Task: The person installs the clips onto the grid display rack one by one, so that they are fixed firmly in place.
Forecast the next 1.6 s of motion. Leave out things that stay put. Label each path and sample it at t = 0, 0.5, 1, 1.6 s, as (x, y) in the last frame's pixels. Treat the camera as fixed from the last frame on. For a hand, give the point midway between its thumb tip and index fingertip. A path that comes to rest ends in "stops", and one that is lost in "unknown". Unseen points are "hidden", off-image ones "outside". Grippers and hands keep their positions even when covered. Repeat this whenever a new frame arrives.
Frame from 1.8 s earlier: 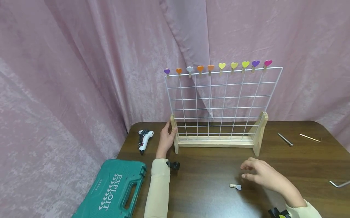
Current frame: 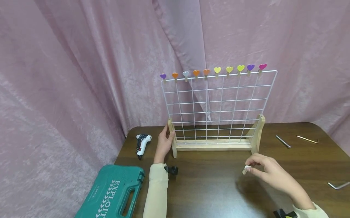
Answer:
small wooden clip with white heart: (246, 170) (267, 137) (277, 93) (275, 63)
right hand: (244, 167) (266, 136) (279, 91) (276, 61)

